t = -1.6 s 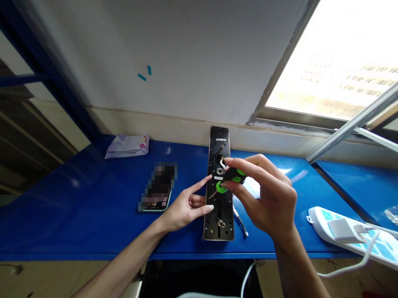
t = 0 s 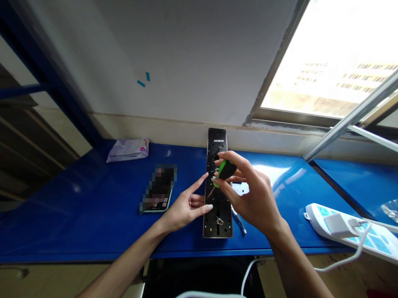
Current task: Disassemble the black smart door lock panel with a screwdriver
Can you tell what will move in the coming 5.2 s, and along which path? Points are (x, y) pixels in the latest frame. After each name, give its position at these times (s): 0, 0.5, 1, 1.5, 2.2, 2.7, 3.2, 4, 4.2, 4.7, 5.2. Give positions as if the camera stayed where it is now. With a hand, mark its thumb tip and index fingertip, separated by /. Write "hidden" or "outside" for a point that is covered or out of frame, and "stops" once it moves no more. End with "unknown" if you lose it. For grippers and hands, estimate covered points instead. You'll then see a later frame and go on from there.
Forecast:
green and black screwdriver: (223, 172) (279, 174) (280, 179) (279, 178) (290, 178) (323, 180) (320, 181) (306, 189) (293, 212) (270, 228) (270, 233)
left hand: (213, 206)/(206, 175) (235, 177)/(242, 172) (243, 184)/(243, 191) (242, 183)/(240, 189) (240, 189)/(241, 189) (247, 188)/(240, 188) (244, 192)/(241, 192) (242, 210)/(238, 212) (246, 231)/(246, 221) (232, 240)/(240, 222) (219, 234)/(225, 194)
right hand: (220, 179)/(216, 157) (270, 175)/(287, 158) (272, 179)/(287, 165) (272, 178)/(287, 164) (280, 178)/(301, 163) (300, 178)/(354, 163) (298, 179)/(354, 161) (275, 196)/(326, 162) (267, 215)/(306, 187) (254, 228)/(266, 214) (254, 232)/(267, 209)

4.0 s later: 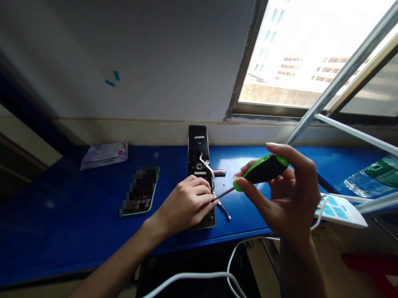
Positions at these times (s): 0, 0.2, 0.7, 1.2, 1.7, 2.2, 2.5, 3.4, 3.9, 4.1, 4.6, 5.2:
green and black screwdriver: (256, 173) (246, 194) (232, 212) (232, 216) (235, 216) (237, 214) (237, 219) (237, 209) (233, 208) (238, 212) (237, 207) (240, 214)
left hand: (218, 201)/(216, 204) (222, 220)/(223, 211) (213, 230)/(220, 212) (202, 227)/(204, 189) (206, 221)/(200, 182) (206, 219)/(202, 183) (205, 221)/(204, 191) (205, 221)/(204, 193) (206, 224)/(205, 191) stops
right hand: (237, 183)/(265, 147) (231, 201)/(248, 170) (222, 215)/(222, 200) (222, 218)/(227, 195) (242, 213)/(235, 195) (244, 211)/(239, 195) (233, 215)/(234, 201) (245, 211)/(239, 186) (244, 206)/(235, 184) (238, 207)/(242, 191) (247, 207)/(241, 184) (238, 211)/(242, 197)

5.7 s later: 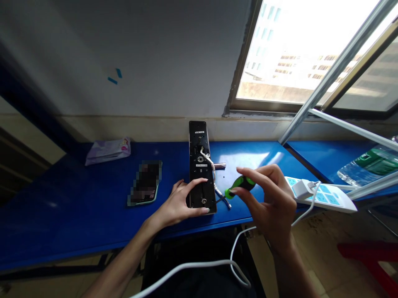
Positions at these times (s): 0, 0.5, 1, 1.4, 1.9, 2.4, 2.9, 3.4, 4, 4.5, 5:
green and black screwdriver: (237, 187) (234, 186) (237, 185) (234, 189) (231, 200) (247, 169) (250, 166) (250, 165) (248, 167) (211, 186) (196, 197)
left hand: (206, 211)/(205, 181) (207, 211)/(205, 181) (206, 211)/(204, 181) (207, 212)/(205, 181) (208, 213)/(206, 181) (214, 176)/(220, 171) (212, 176)/(217, 172) (206, 183)/(209, 178) (203, 192)/(203, 192) (194, 217)/(199, 204) (192, 218)/(196, 205)
right hand: (235, 185)/(238, 167) (238, 188)/(235, 165) (237, 191)/(241, 167) (227, 197)/(228, 180) (228, 205)/(224, 192) (242, 172)/(248, 159) (244, 170)/(254, 157) (239, 171)/(264, 147) (237, 174)/(264, 146) (205, 195)/(204, 170) (190, 203)/(185, 189)

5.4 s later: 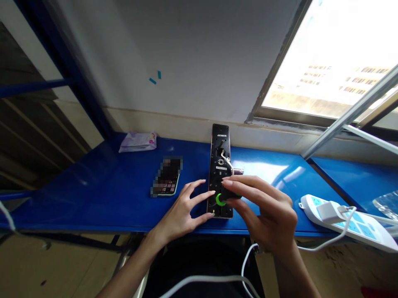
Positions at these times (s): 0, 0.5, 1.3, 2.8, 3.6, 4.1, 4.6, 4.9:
green and black screwdriver: (226, 195) (230, 194) (229, 188) (229, 190) (228, 194) (229, 189) (233, 189) (233, 191)
right hand: (229, 198)/(222, 183) (227, 193)/(224, 180) (222, 190)/(222, 171) (235, 188)/(228, 171) (230, 195)/(221, 178) (223, 192)/(220, 178) (227, 188)/(226, 170) (229, 194)/(229, 175)

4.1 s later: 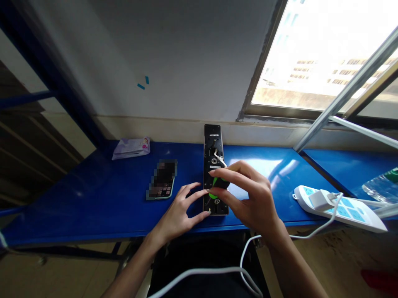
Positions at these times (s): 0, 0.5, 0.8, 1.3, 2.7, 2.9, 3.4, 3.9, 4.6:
right hand: (213, 189)/(209, 176) (217, 185)/(214, 168) (219, 191)/(215, 172) (218, 187)/(218, 171) (225, 185)/(208, 164) (213, 188)/(209, 171) (211, 189)/(209, 172) (212, 192)/(213, 178) (220, 194)/(209, 172)

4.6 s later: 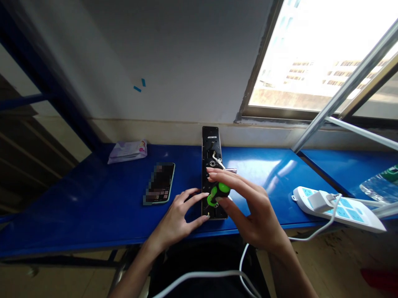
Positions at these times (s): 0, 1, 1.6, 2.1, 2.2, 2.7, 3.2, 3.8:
green and black screwdriver: (216, 194) (214, 200) (216, 198) (213, 205) (211, 206) (218, 197) (262, 157) (236, 174)
left hand: (205, 216)/(206, 196) (206, 217)/(207, 195) (206, 216)/(206, 196) (207, 216)/(205, 197) (207, 216)/(206, 198) (206, 216)/(207, 197) (200, 171)/(200, 160) (199, 152)/(201, 152)
right hand: (219, 199)/(207, 177) (217, 208)/(202, 188) (218, 202)/(201, 182) (214, 211)/(197, 199) (211, 211)/(196, 202) (214, 199)/(209, 186) (268, 151)/(278, 152) (229, 169)/(230, 166)

